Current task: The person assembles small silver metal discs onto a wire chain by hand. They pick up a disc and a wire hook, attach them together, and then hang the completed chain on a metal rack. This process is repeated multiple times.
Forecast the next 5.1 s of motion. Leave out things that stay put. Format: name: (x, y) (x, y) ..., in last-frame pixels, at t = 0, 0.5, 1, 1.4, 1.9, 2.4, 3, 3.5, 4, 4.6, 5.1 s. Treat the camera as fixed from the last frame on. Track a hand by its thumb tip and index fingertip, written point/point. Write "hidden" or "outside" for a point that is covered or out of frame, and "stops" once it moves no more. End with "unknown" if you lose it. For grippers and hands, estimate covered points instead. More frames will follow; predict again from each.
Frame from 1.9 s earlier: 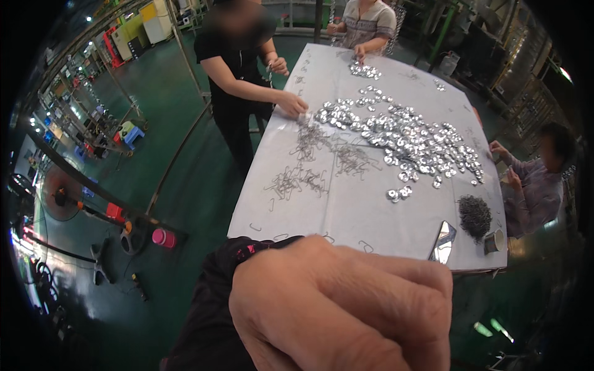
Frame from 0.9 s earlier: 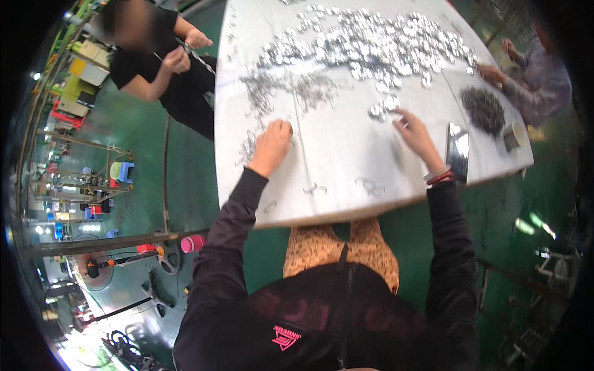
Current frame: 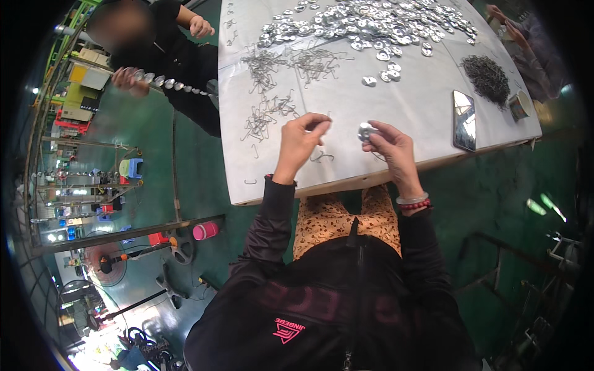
chain of silver discs and wire hooks: (367, 132) (361, 141) (366, 152) (362, 150) (378, 146) (379, 150) (409, 154) (417, 156) (381, 163) (392, 165) (396, 199)
silver metal disc: (369, 81) (369, 81) (369, 81) (364, 80) (357, 142) (361, 145) (405, 155) (407, 181) (395, 186) hidden hidden
left hand: (328, 125)/(327, 122) (353, 137)/(354, 131) (360, 149)/(362, 146) (359, 147)/(361, 139) (378, 147)/(372, 129) (374, 155)/(366, 138) (288, 113)/(284, 112) (268, 109)/(270, 109) (367, 154)/(368, 146) (379, 166)/(382, 159) (394, 204)/(399, 198)
right hand: (371, 135)/(369, 123) (363, 140)/(362, 134) (379, 82)/(380, 67) (367, 88)/(370, 80) (393, 137)/(393, 125) (394, 147)/(393, 135) (419, 153)/(419, 139) (427, 159)/(429, 141) (394, 164)/(391, 151) (404, 156)/(402, 144) (390, 73)/(397, 62)

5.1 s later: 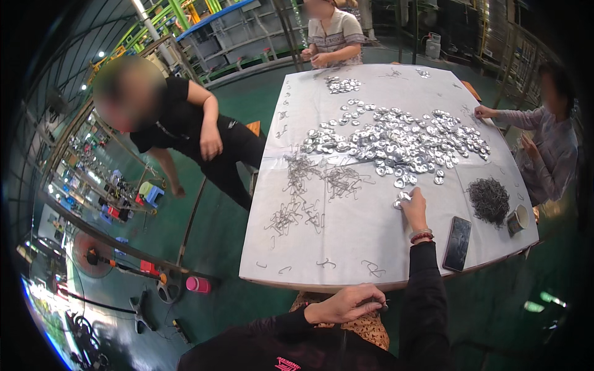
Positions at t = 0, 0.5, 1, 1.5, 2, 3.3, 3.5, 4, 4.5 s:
chain of silver discs and wire hooks: (379, 303) (391, 293) (387, 296) (395, 299) (383, 308) (369, 307) (374, 302) (400, 291) (390, 305)
silver metal disc: (399, 203) (400, 287) (397, 295) (401, 298) (386, 306) hidden hidden hidden hidden
silver metal disc: hidden (397, 206) (397, 206) (397, 206) (397, 206) (401, 201) (398, 248) (406, 290) (393, 303)
left hand: (377, 307)/(381, 303) (384, 300)/(388, 296) (378, 297)/(377, 279) (312, 221)/(309, 220) (335, 224)/(334, 221) (371, 306)/(377, 304) (371, 303)/(378, 300) (395, 299)/(395, 286) (333, 218)/(331, 218)
right hand: (403, 198)/(411, 189) (403, 288)/(410, 274) (402, 300)/(407, 291) (404, 304)/(409, 296) (390, 311)/(393, 304) (397, 208)/(398, 205) (399, 252)/(397, 239) (410, 294)/(415, 281) (400, 307)/(400, 296)

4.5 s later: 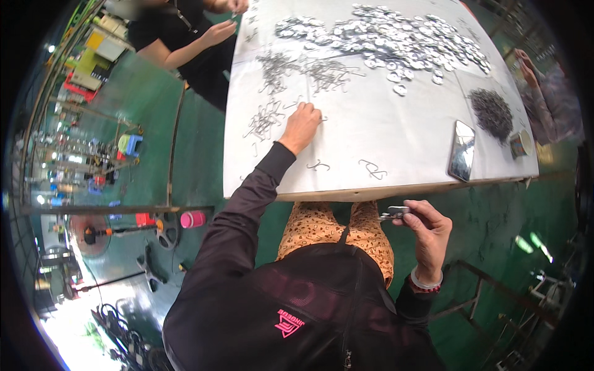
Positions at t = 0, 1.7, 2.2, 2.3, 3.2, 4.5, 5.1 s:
chain of silver discs and wire hooks: (394, 213) (401, 200) (394, 198) (392, 199) (382, 206) (383, 207) (374, 215)
silver metal disc: (398, 211) (403, 197) hidden hidden hidden hidden hidden
silver metal disc: (400, 90) (400, 90) (400, 90) (400, 90) (418, 153) (389, 206) (380, 214)
left hand: (319, 119)/(318, 118) (396, 195)/(395, 190) (402, 198)/(400, 192) (397, 200)/(396, 196) (389, 207)/(389, 205) (302, 124)/(300, 120) (292, 104)/(292, 101)
right hand: (405, 216)/(405, 203) (406, 202)/(412, 193) (401, 207)/(407, 200) (402, 208)/(406, 199) (418, 156)/(421, 140) (392, 211)/(397, 202) (390, 213)/(392, 206)

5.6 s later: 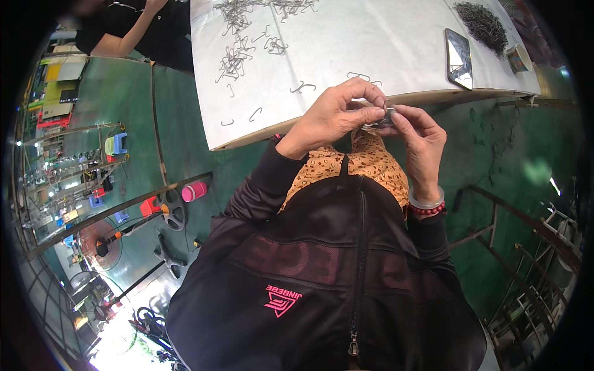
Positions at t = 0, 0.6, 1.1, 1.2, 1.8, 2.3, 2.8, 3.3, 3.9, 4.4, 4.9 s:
chain of silver discs and wire hooks: (382, 118) (377, 121) (373, 131) (373, 129) (381, 101) (354, 129) (352, 132) (348, 152) (354, 147) (357, 145) (353, 143)
silver metal disc: hidden outside outside (377, 17) (376, 90) (352, 118) (354, 131) (342, 157) (347, 149) (348, 147) hidden
left hand: (380, 111)/(382, 108) (375, 121)/(378, 118) (374, 132)/(380, 124) (373, 129)/(379, 123) (375, 107)/(368, 95) (274, 61)/(273, 59) (267, 47)/(265, 46) (245, 35)/(239, 35) (236, 114)/(235, 99) (215, 128)/(214, 124) (243, 91)/(242, 93)
right hand: (395, 115)/(391, 107) (409, 28)/(404, 26) (378, 5)/outside (379, 28)/(374, 15) (392, 97)/(389, 81) (372, 134)/(367, 121) (366, 137)/(362, 129) (364, 154)/(357, 144) (367, 152)/(362, 142) (376, 148)/(372, 141) (371, 144)/(372, 142)

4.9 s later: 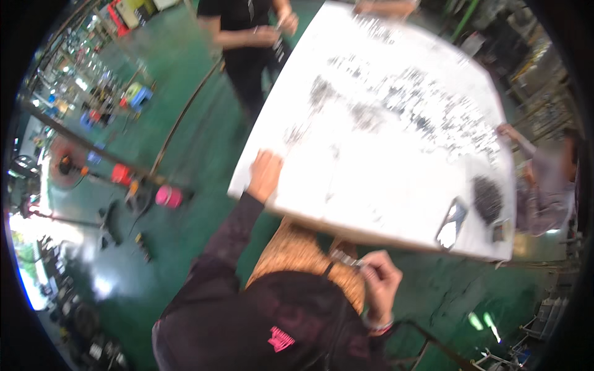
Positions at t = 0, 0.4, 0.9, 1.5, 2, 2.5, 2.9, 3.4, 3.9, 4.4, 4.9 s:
chain of silver discs and wire hooks: (349, 261) (356, 258) (371, 253) (383, 261) (357, 253) (367, 252) (377, 239) (361, 245) (358, 249) (351, 253) (364, 247)
silver metal disc: hidden hidden hidden hidden (420, 143) (403, 206) (384, 238) (368, 244) (364, 247) (357, 251) (367, 246)
left hand: (280, 163)/(278, 163) (312, 175)/(314, 172) (368, 263)/(372, 256) (365, 259)/(377, 257) (355, 250)/(364, 249) (365, 253)/(370, 249) (369, 246)/(371, 237) (315, 146)/(304, 145) (310, 147)/(309, 143) (318, 136)/(317, 135) (366, 243)/(368, 234)
right hand: (362, 267)/(363, 266) (364, 263)/(365, 259) (371, 257)/(375, 251) (394, 263)/(396, 256) (423, 150)/(423, 140) (407, 204)/(407, 194) (384, 245)/(390, 234) (372, 248)/(375, 241) (368, 252)/(371, 245) (361, 255)/(364, 247) (368, 250)/(372, 242)

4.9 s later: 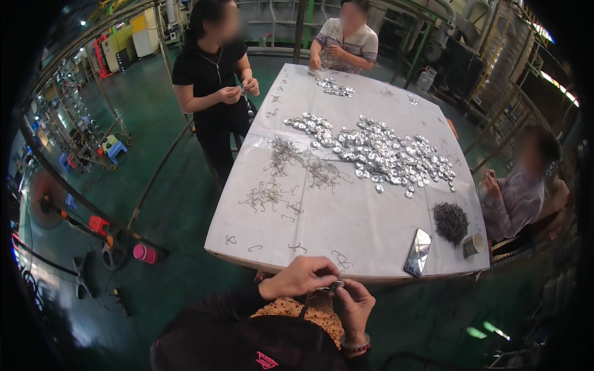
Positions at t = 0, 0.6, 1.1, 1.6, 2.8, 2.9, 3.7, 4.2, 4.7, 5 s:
chain of silver discs and wire hooks: (333, 286) (347, 282) (325, 287) (323, 291) (317, 293) (317, 293) (330, 286) (328, 283) (319, 286) (324, 289)
silver metal disc: hidden hidden hidden hidden (375, 209) (375, 213) (344, 282) (336, 280) (327, 285) (332, 286)
left hand: (333, 281)/(335, 273) (339, 283)/(343, 277) (327, 288)/(331, 287) (325, 293)/(328, 291) (321, 296)/(324, 292) (321, 296)/(325, 293) (330, 289)/(331, 282) (324, 289)/(326, 280) (286, 213)/(286, 210) (286, 214)/(284, 213)
right hand: (338, 288)/(341, 281) (356, 283)/(360, 277) (374, 159)/(383, 149) (370, 200)/(375, 186) (368, 209)/(369, 202) (368, 214)/(370, 207) (347, 287)/(352, 275) (338, 288)/(344, 278) (332, 290)/(333, 286) (336, 291)/(337, 285)

